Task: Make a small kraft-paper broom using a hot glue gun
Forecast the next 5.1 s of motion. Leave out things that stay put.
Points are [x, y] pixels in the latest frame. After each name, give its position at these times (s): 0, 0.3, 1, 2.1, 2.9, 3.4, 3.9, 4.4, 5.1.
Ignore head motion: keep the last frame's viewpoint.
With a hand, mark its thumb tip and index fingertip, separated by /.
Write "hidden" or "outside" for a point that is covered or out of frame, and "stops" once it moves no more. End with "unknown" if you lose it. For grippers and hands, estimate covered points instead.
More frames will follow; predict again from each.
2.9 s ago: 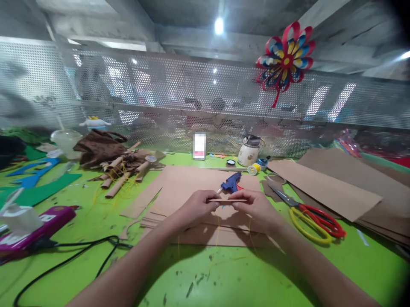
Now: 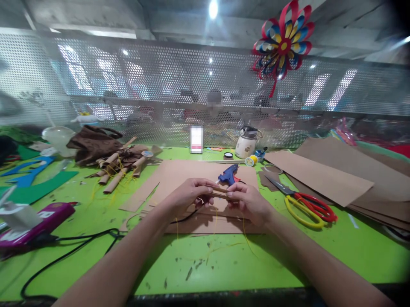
left hand: [213, 191]/[219, 190] [212, 193]/[219, 185] [214, 195]/[222, 194] [216, 195]/[222, 193] [211, 191]/[218, 189] [205, 188]/[210, 186] [206, 192]/[213, 191] [210, 194]/[216, 194] [208, 192]/[214, 191]
right hand: [226, 195]/[231, 194] [226, 196]/[230, 195] [226, 196]/[230, 196] [226, 195]/[229, 196] [235, 183]/[234, 182] [248, 171]/[249, 178] [227, 184]/[233, 180] [230, 178]/[236, 175] unknown

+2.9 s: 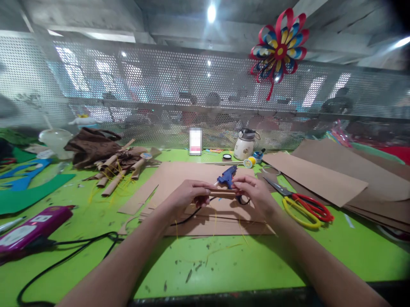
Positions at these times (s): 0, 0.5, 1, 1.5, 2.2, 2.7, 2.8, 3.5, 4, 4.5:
left hand: [211, 193]/[217, 191] [204, 190]/[210, 188] [206, 194]/[213, 193] [209, 196]/[215, 196] [207, 194]/[214, 193] [206, 190]/[212, 189] [206, 189]/[213, 188] [211, 189]/[217, 188] [205, 186]/[211, 186] [208, 192]/[214, 192]
right hand: [235, 184]/[233, 184] [247, 173]/[248, 179] [226, 186]/[232, 182] [229, 180]/[235, 177] unknown

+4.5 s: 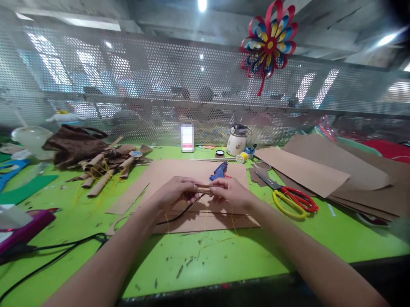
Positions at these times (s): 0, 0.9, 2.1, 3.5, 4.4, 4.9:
rolled kraft-paper broom piece with yellow string: [203, 188] [204, 173] [202, 180] [200, 180] [192, 178] [193, 181]
left hand: [198, 189]/[205, 189] [209, 178]/[214, 182] [206, 182]/[209, 186] [204, 180]/[207, 184] [193, 173]/[194, 176] [197, 177]/[195, 181]
right hand: [209, 191]/[208, 190] [216, 179]/[216, 177] [206, 190]/[209, 185] [203, 193]/[206, 187] [201, 196]/[205, 183] [236, 165]/[235, 167]

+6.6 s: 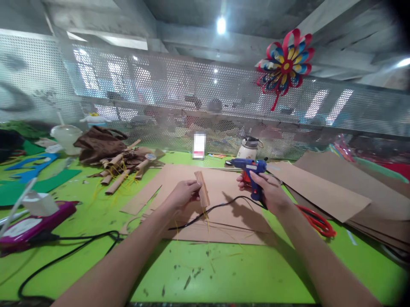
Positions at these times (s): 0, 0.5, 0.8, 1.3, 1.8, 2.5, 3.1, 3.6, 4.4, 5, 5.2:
rolled kraft-paper broom piece with yellow string: [202, 189] [204, 192] [205, 192] [205, 189] [183, 163] [152, 145] [166, 154] [164, 154] [199, 178] [194, 175] [196, 176]
blue hot glue gun: [250, 170] [240, 176] [239, 177] [241, 175] [233, 184] [229, 192] stops
left hand: [207, 185]/[205, 188] [209, 188]/[205, 192] [210, 187]/[207, 191] [210, 185]/[208, 188] [180, 161]/[184, 159] [149, 143]/[147, 140] [163, 154]/[164, 152] [162, 154]/[163, 153] [199, 173]/[199, 177] stops
right hand: [250, 175]/[243, 177] [243, 182]/[235, 189] [241, 183]/[234, 192] [240, 182]/[235, 188] [236, 191]/[236, 185] [249, 239]/[253, 245] [184, 262]/[181, 263] [184, 235]/[192, 240] [248, 145]/[254, 147] [188, 155]/[191, 159] [184, 154]/[185, 158]

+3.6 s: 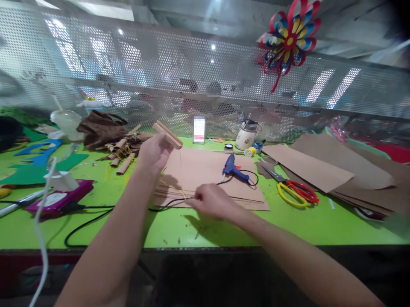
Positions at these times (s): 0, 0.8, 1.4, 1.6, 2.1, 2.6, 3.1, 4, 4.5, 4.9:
rolled kraft-paper broom piece with yellow string: [168, 135] [202, 157] [198, 152] [199, 153] [199, 153] [196, 152] [204, 156] [204, 159] [203, 162] [203, 166]
left hand: [166, 135]/[167, 134] [201, 152]/[201, 155] [200, 150]/[201, 153] [200, 150]/[201, 153] [203, 152]/[202, 156] [198, 148]/[198, 151] [207, 150]/[208, 154] [207, 153]/[209, 157] [204, 157]/[206, 159] [208, 158]/[211, 162]
right hand: [191, 202]/[198, 206] [246, 123]/[252, 124] [192, 133]/[195, 136] [187, 133]/[189, 136] [197, 132]/[203, 135] [195, 132]/[201, 135] [196, 132]/[200, 134] [213, 150]/[214, 160] [211, 191]/[210, 202] [218, 186]/[214, 188]

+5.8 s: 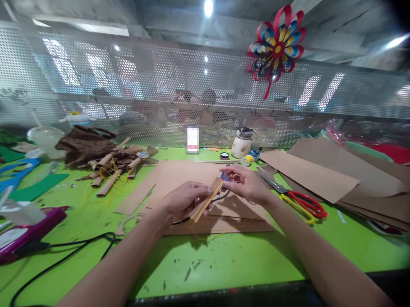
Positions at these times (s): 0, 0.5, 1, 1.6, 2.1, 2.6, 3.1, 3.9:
rolled kraft-paper broom piece with yellow string: [207, 200] [205, 207] [202, 208] [212, 168] [214, 162] [205, 171] [205, 175] [203, 176]
left hand: [216, 192]/[218, 199] [218, 201]/[218, 208] [215, 195]/[223, 209] [186, 161]/[187, 157] [194, 172]/[182, 168] [209, 173]/[213, 169] [205, 172]/[210, 172] [207, 175]/[210, 177]
right hand: [224, 185]/[219, 172] [226, 197]/[216, 188] [223, 198]/[218, 199] [230, 172]/[228, 175] [232, 173]/[229, 173] [225, 181]/[222, 181] [225, 186]/[216, 176] [220, 195]/[210, 182]

